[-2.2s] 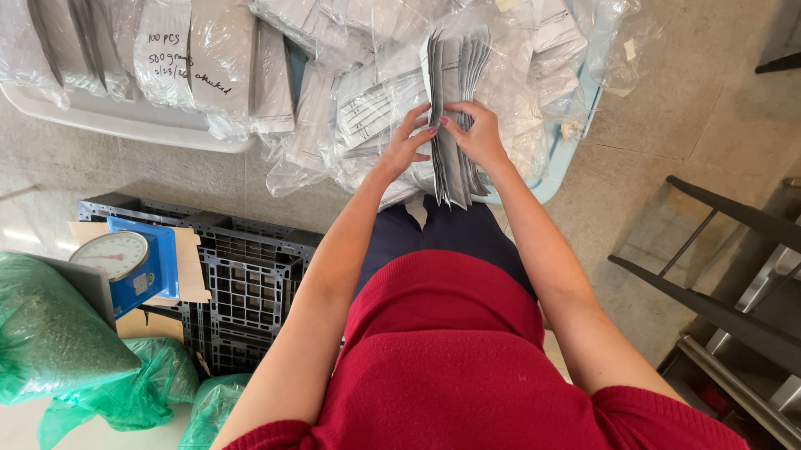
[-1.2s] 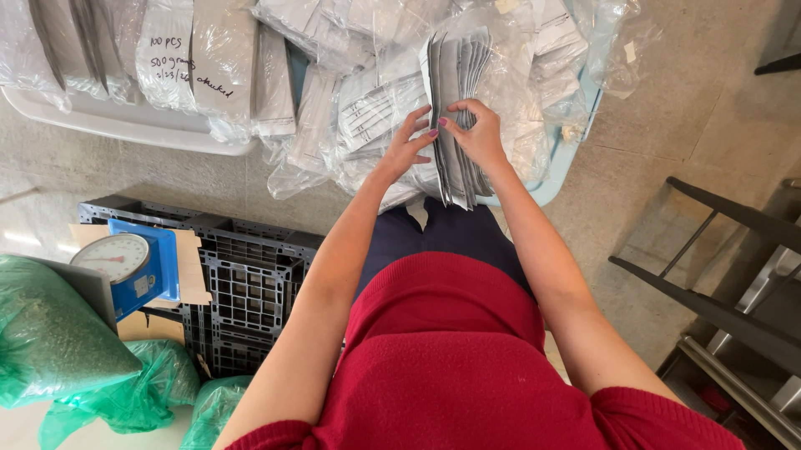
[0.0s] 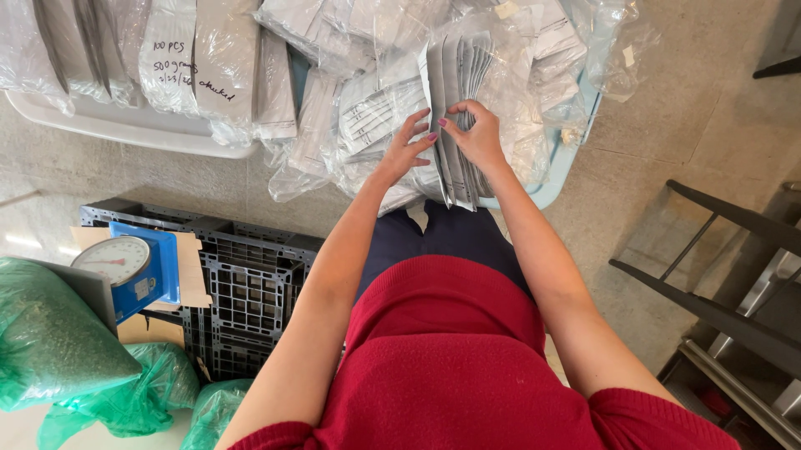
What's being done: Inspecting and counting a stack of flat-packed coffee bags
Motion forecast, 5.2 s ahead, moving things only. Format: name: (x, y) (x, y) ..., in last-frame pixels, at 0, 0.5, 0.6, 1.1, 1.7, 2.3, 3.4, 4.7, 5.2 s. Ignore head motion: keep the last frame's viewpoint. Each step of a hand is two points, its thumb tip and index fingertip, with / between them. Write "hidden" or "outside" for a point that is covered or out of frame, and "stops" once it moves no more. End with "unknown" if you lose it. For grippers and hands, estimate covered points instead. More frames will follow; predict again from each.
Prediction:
stack of flat white coffee bags: (456, 120) (457, 119) (457, 121) (451, 150) (414, 129) (404, 137) (395, 159) stops
left hand: (439, 133)/(428, 107) (435, 135)/(431, 111) (435, 134)/(430, 111) (452, 140)/(430, 121) (423, 119)/(417, 87) (395, 119)/(380, 68) (387, 144)/(367, 100) (381, 143)/(384, 114) (374, 139)/(377, 118)
right hand: (439, 119)/(448, 111) (462, 117)/(487, 75) (448, 121)/(491, 80) (445, 146)/(458, 135) (417, 164)/(427, 100) (441, 149)/(430, 115) (410, 176)/(410, 155) (423, 167)/(421, 151) (443, 169)/(413, 156)

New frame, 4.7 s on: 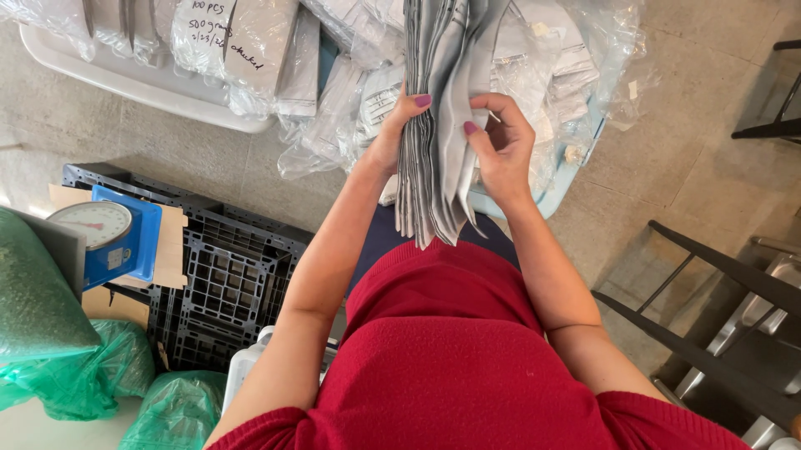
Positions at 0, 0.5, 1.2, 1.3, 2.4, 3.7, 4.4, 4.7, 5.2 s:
left hand: (426, 102)/(429, 80) (419, 98)/(419, 86) (419, 100)/(399, 70) (417, 97)/(395, 71) (431, 101)/(407, 63) (429, 96)/(409, 62) (433, 98)/(409, 60) (428, 97)/(410, 60) (422, 92)/(402, 58)
right hand: (468, 123)/(471, 106) (490, 126)/(464, 107) (479, 133)/(461, 105) (488, 134)/(456, 104) (445, 127)/(443, 111) (432, 135)/(448, 111) (424, 143)/(453, 108) (431, 137)/(452, 107) (466, 131)/(438, 112)

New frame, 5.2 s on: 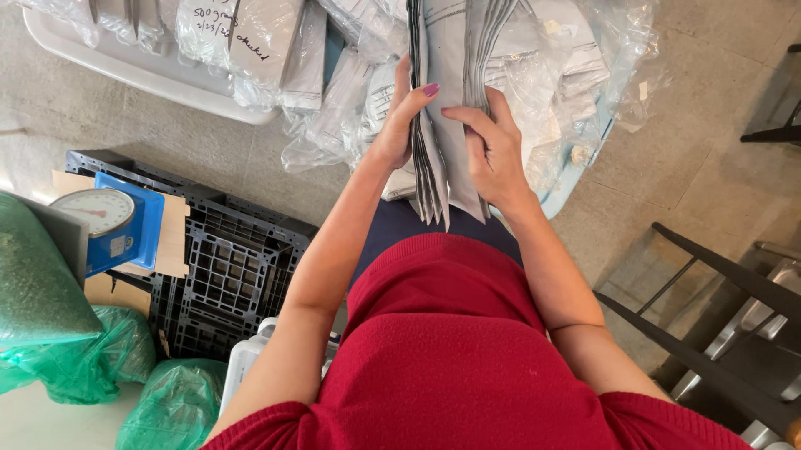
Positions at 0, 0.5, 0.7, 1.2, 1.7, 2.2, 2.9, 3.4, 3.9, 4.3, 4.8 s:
stack of flat white coffee bags: (451, 104) (452, 104) (451, 105) (447, 103) (447, 102) (446, 101) (451, 99) (474, 106) (456, 122) (491, 93) (506, 52)
single flat white coffee bag: hidden hidden hidden hidden hidden hidden hidden hidden (404, 136) (337, 106) (346, 99)
left hand: (431, 88)/(411, 52) (433, 86)/(409, 51) (433, 87)/(410, 52) (427, 85)/(404, 52) (432, 85)/(408, 55) (427, 82)/(407, 53) (431, 79)/(410, 52) (460, 109)/(424, 68) (416, 98)/(391, 80) (359, 83)/(304, 76) (379, 61)/(340, 68)
right hand: (475, 130)/(448, 110) (429, 152)/(452, 108) (430, 157)/(453, 107) (449, 147)/(445, 114) (426, 159)/(448, 116) (443, 147)/(443, 118) (426, 158)/(455, 103) (458, 123)/(515, 72) (464, 125)/(484, 95) (499, 96)/(519, 70) (518, 60)/(536, 32)

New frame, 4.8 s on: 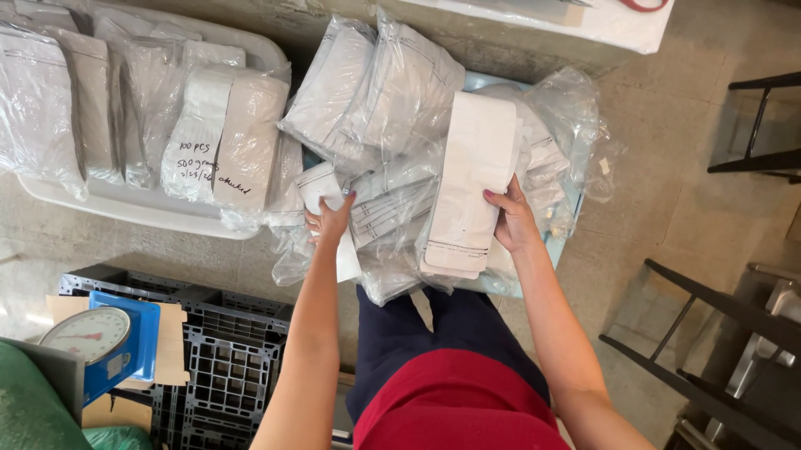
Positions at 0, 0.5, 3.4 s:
stack of flat white coffee bags: (472, 184) (457, 127) outside
left hand: (356, 191)/(321, 195) (453, 112)/(429, 99) outside
right hand: (484, 192)/(496, 163) (469, 146)/(482, 109) outside

